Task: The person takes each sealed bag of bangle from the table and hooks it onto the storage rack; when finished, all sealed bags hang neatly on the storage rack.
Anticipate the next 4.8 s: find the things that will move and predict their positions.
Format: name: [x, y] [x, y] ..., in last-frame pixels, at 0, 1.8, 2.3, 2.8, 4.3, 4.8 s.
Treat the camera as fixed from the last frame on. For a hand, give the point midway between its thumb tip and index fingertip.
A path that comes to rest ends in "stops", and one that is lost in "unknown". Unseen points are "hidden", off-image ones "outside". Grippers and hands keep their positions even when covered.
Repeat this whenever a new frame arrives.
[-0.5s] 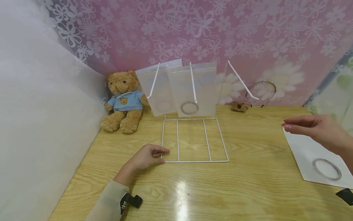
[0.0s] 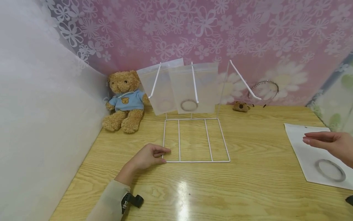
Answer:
translucent sealed bag with bangle: [320, 156] hidden hidden [322, 150] [312, 139] [304, 138]

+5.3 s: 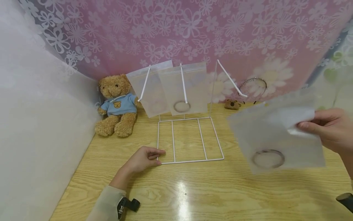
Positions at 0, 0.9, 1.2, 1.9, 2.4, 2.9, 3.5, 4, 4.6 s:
translucent sealed bag with bangle: [279, 131] [258, 124] [257, 125] [255, 124] [248, 119] [239, 110] [232, 103] [226, 97] [222, 93]
right hand: [299, 121] [277, 115] [276, 115] [274, 112] [266, 109] [257, 105] [249, 100] [244, 91] [239, 87]

